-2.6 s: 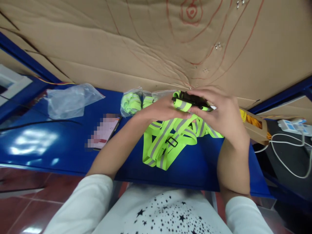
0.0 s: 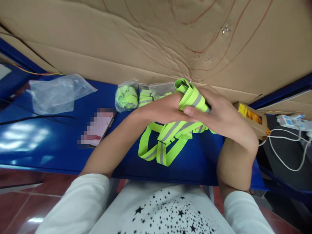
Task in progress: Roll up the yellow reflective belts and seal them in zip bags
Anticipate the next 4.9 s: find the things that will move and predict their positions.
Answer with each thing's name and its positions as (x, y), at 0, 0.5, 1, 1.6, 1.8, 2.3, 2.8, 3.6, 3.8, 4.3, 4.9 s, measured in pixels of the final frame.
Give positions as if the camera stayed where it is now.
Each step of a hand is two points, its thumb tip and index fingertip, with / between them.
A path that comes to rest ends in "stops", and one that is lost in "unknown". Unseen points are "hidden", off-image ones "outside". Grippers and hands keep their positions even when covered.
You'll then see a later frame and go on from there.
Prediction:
yellow reflective belt: (189, 104) (211, 106) (195, 108) (202, 107) (196, 106) (198, 96) (206, 95) (198, 111) (196, 104) (198, 88) (202, 87)
left hand: (200, 121)/(197, 114) (208, 138)/(209, 140) (206, 132)/(202, 134) (201, 132)/(203, 137) (202, 127)/(206, 131) (200, 126)/(205, 121) (209, 123)/(213, 119) (200, 125)/(202, 118) (202, 121)/(203, 110) (210, 114)/(204, 109) (207, 112)/(197, 83)
right hand: (184, 106)/(184, 103) (217, 85)/(210, 110) unknown

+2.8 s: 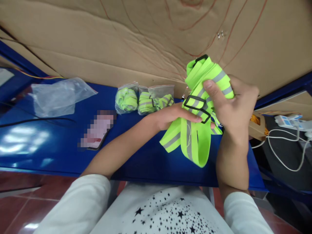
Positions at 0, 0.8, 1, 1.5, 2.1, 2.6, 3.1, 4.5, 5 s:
yellow reflective belt: (202, 98) (196, 113) (193, 107) (195, 92) (199, 90) (205, 88) (184, 89) (173, 134) (177, 141)
left hand: (205, 125)/(210, 121) (197, 127)/(200, 120) (199, 122)/(200, 112) (206, 116)/(201, 111) (204, 114)/(194, 86) (198, 122)/(202, 79) (186, 97)/(183, 86) (179, 121)/(177, 122) (101, 89)/(76, 69)
right hand: (205, 80)/(218, 101) (197, 89)/(193, 92) (206, 90)/(190, 87) (193, 93)/(198, 71) (207, 74)/(190, 79) (212, 73)/(184, 81) (194, 77)/(172, 81) (185, 134)/(175, 124) (189, 143)/(175, 134)

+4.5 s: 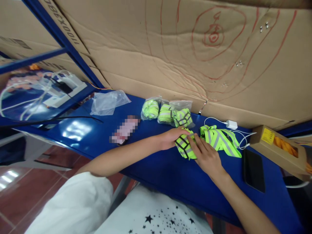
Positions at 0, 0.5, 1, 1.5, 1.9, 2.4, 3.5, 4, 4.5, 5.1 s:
yellow reflective belt: (186, 145) (189, 153) (188, 151) (196, 141) (209, 138) (207, 141) (191, 146) (193, 152) (193, 155) (185, 153)
clear zip bag: (113, 101) (113, 101) (112, 105) (119, 98) (174, 134) (169, 140) (161, 138) (163, 140) (163, 141) (159, 151)
left hand: (193, 133)/(191, 134) (134, 99)/(122, 84) (125, 104)/(117, 94) (136, 107)/(120, 79) (184, 144)/(193, 121) (185, 154)/(191, 129) (187, 157)/(193, 132) (186, 162)/(195, 138) (185, 162)/(199, 147) (178, 164)/(193, 138)
right hand: (198, 148)/(189, 136) (201, 158)/(188, 146) (201, 158)/(188, 144) (194, 148)/(198, 137) (208, 141)/(206, 140) (202, 147)/(203, 144) (189, 154)/(198, 132) (192, 152)/(193, 145) (189, 157)/(189, 148) (189, 160)/(183, 151)

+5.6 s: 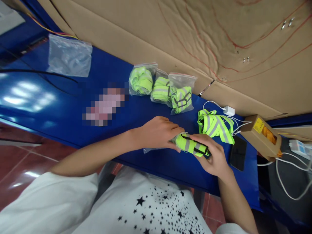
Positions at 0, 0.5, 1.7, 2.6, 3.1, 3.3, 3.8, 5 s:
yellow reflective belt: (191, 145) (194, 151) (168, 151) (174, 155) (175, 146) (176, 145) (178, 149) (178, 162)
clear zip bag: (160, 143) (163, 154) (165, 150) (172, 153) (175, 143) (176, 141) (178, 145) (177, 158)
left hand: (183, 152)/(180, 133) (186, 159)/(191, 148) (186, 147)/(190, 131) (187, 139)/(191, 137) (182, 119)/(187, 127) (181, 117)/(186, 123) (186, 134)/(189, 131) (187, 149)/(192, 139)
right hand: (194, 151)/(190, 138) (195, 154)/(194, 145) (186, 150)/(182, 135) (192, 141)/(194, 128) (196, 136)/(195, 139) (199, 135)/(201, 139) (199, 136)/(200, 140) (191, 143)/(192, 145)

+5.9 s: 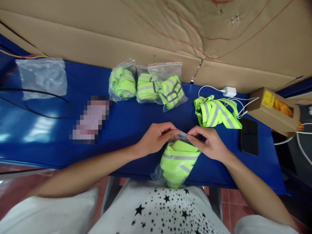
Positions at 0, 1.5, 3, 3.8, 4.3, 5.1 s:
yellow reflective belt: (178, 162) (132, 70) (125, 65) stops
yellow reflective belt: (217, 113) (217, 113) (212, 112) (222, 106) (206, 105) (208, 117)
clear zip bag: (176, 160) (129, 66) hidden (124, 58) stops
clear zip bag: (42, 79) (42, 79) (121, 71) (128, 174) stops
left hand: (180, 131)/(179, 136) (122, 58)/(109, 42) (126, 95)/(108, 72) (200, 131)/(235, 92) (211, 85)/(212, 80) unknown
right hand: (188, 137)/(187, 139) (182, 140)/(178, 134) (199, 126)/(209, 102) (245, 97)/(226, 93) (223, 87)/(214, 100) (244, 98)/(238, 76)

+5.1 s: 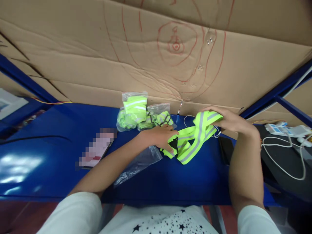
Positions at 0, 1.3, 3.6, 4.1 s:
yellow reflective belt: (191, 136) (181, 139) (184, 137) (173, 115)
right hand: (207, 122)/(201, 110) (189, 119)/(179, 106) unknown

